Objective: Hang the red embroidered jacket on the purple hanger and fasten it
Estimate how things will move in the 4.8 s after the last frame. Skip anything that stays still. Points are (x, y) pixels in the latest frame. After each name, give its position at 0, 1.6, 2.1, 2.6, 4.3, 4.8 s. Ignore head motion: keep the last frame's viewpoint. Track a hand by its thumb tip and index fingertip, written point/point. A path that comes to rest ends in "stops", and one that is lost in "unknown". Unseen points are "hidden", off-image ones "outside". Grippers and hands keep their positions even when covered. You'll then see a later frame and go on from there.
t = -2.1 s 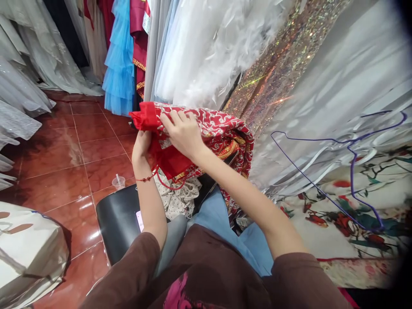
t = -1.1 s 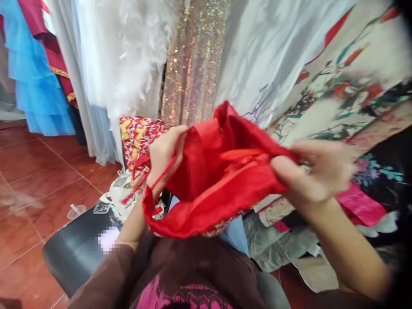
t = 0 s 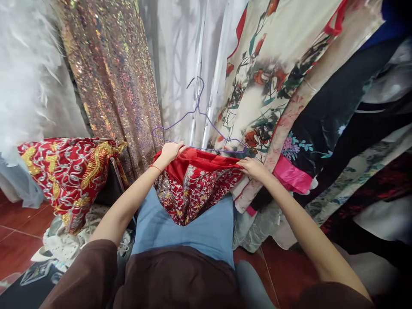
red embroidered skirt: (195, 182) (199, 178) (191, 176) (200, 177) (190, 171) (195, 171)
purple wire hanger: (196, 124) (186, 125) (188, 122) (190, 124) (190, 122) (193, 121)
left hand: (186, 148)/(180, 147) (167, 166)/(166, 161) unknown
right hand: (238, 168)/(235, 167) (216, 138)/(220, 139) (217, 139)/(222, 139) (217, 140)/(221, 140) (216, 141)/(219, 141) (224, 137)/(227, 139)

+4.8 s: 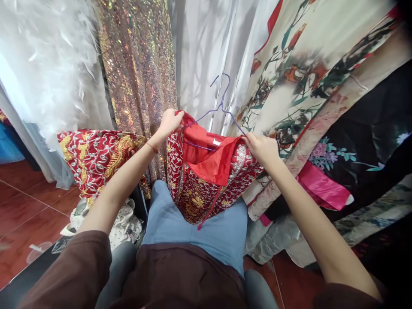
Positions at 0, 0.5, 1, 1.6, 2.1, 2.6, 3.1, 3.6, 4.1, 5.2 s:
red embroidered skirt: (209, 172) (207, 171) (206, 171) (201, 169) (213, 164) (215, 165) (215, 163) (215, 163) (209, 168) (207, 170)
left hand: (181, 116)/(181, 122) (182, 124)/(178, 132) (184, 122)/(181, 134) (180, 130)/(185, 130) (181, 128)/(184, 128) (181, 128)/(184, 129) (179, 168)/(179, 166) (183, 175)/(185, 175) (182, 147)/(181, 147) (176, 164)/(181, 168)
right hand: (244, 138)/(246, 140) (223, 152)/(219, 142) (190, 135)/(183, 138) (186, 107)/(187, 104) (185, 171)/(186, 175) (186, 168)/(187, 168) (180, 170)/(182, 173) (182, 154)/(181, 157) (192, 138)/(193, 142) (251, 149)/(253, 140)

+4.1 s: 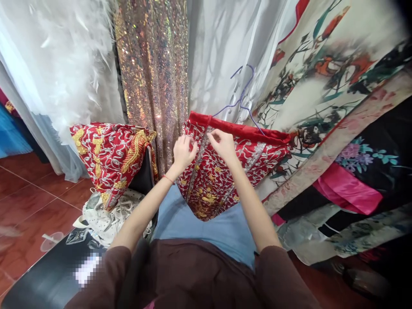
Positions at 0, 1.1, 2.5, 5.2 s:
left hand: (197, 142)/(195, 142) (190, 159)/(194, 164) unknown
right hand: (210, 132)/(210, 137) (272, 146)/(274, 137) (245, 140)/(245, 134) (195, 139)/(198, 140)

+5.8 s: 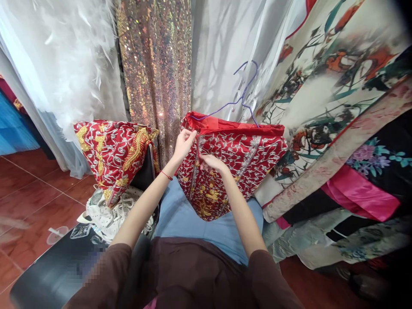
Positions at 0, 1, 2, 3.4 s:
left hand: (197, 131)/(192, 138) (185, 121)/(188, 123) (201, 135)/(201, 135) (180, 120)/(183, 115)
right hand: (197, 155)/(199, 163) (225, 123)/(224, 127) (200, 130)/(198, 132) (217, 129)/(215, 125)

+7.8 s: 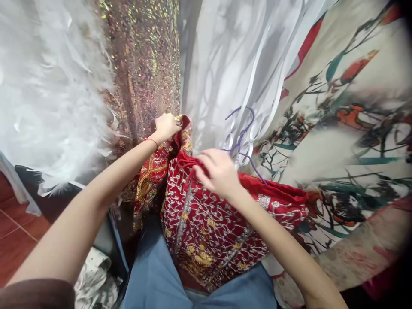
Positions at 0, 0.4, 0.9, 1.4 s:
red and gold embroidered jacket: (158, 167) (150, 180) (145, 194) (205, 164)
left hand: (181, 128)/(171, 124) (211, 149)/(199, 150) unknown
right hand: (198, 167)/(199, 161) (247, 181)/(252, 190) (216, 174)/(229, 188) (235, 183)/(241, 185)

